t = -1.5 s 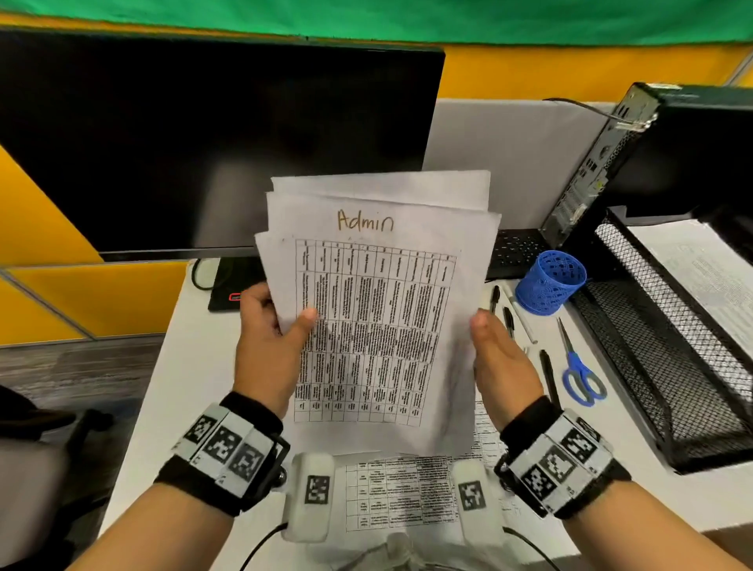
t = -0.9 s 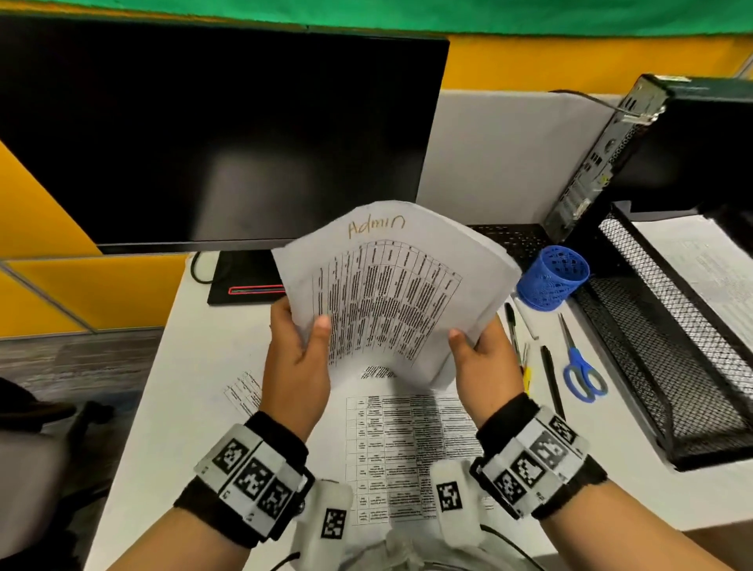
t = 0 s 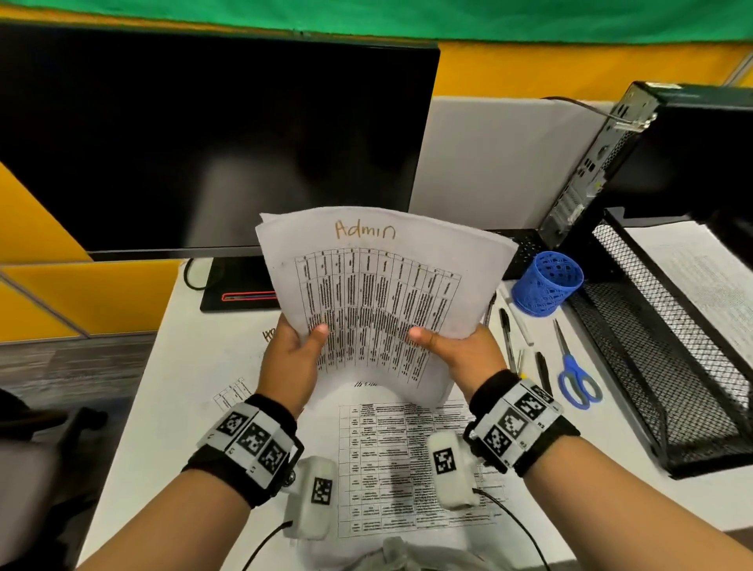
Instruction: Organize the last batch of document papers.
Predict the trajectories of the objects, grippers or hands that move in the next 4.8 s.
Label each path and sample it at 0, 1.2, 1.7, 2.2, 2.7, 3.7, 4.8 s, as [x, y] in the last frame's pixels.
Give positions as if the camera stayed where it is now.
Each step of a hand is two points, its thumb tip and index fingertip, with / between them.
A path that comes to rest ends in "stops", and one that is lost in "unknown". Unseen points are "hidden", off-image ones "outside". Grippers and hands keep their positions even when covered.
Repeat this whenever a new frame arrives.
paper stack labeled Admin: [379, 304] hidden hidden hidden [693, 269] stops
stack of printed table sheets: [398, 465] [398, 465] [398, 465] [398, 465] [398, 465] [383, 432] [376, 374]

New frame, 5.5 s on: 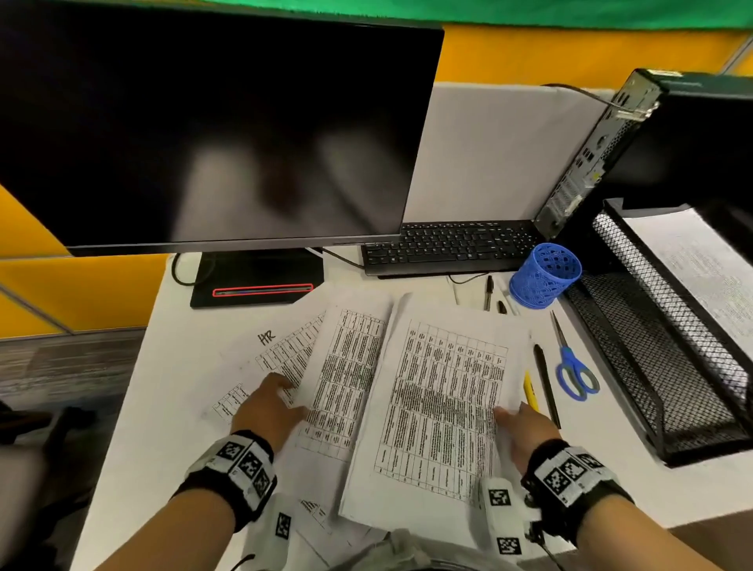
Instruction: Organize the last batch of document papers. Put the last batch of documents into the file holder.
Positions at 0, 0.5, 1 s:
stack of printed table sheets: [418, 406] [414, 413] [388, 376]
left hand: [308, 404]/[293, 390] [334, 409]/[320, 392] [308, 389]/[317, 386]
right hand: [494, 406]/[494, 411] [489, 410]/[487, 412] [455, 364]/[457, 371]

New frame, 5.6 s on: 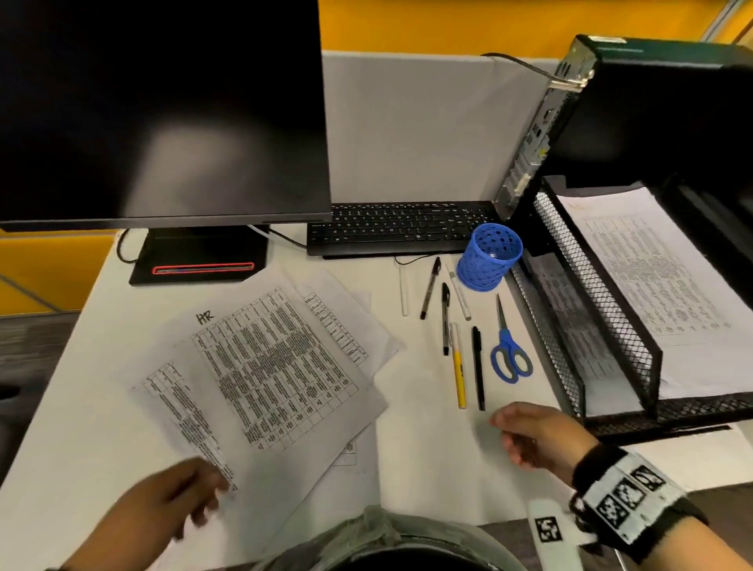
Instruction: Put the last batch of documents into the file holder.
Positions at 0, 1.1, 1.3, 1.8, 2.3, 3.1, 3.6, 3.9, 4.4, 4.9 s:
paper stack labeled HR: [268, 371] [279, 374] [257, 372] [236, 408] [244, 388] [268, 418] [266, 398] [257, 396] [255, 406] [262, 329]

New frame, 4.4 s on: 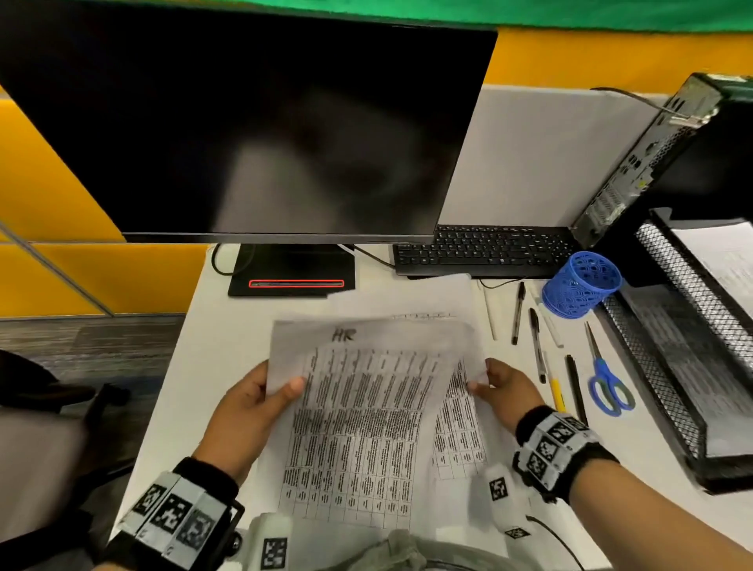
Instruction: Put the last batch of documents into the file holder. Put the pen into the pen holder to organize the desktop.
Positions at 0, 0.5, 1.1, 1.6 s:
paper stack labeled HR: [362, 426] [380, 351] [414, 296] [426, 297]
left hand: [310, 391]/[311, 363] [312, 302]/[299, 287] [337, 304]/[340, 280] [361, 327]/[354, 308]
right hand: [461, 385]/[465, 374] [479, 337]/[458, 340] [475, 340]/[469, 316] [474, 354]/[467, 327]

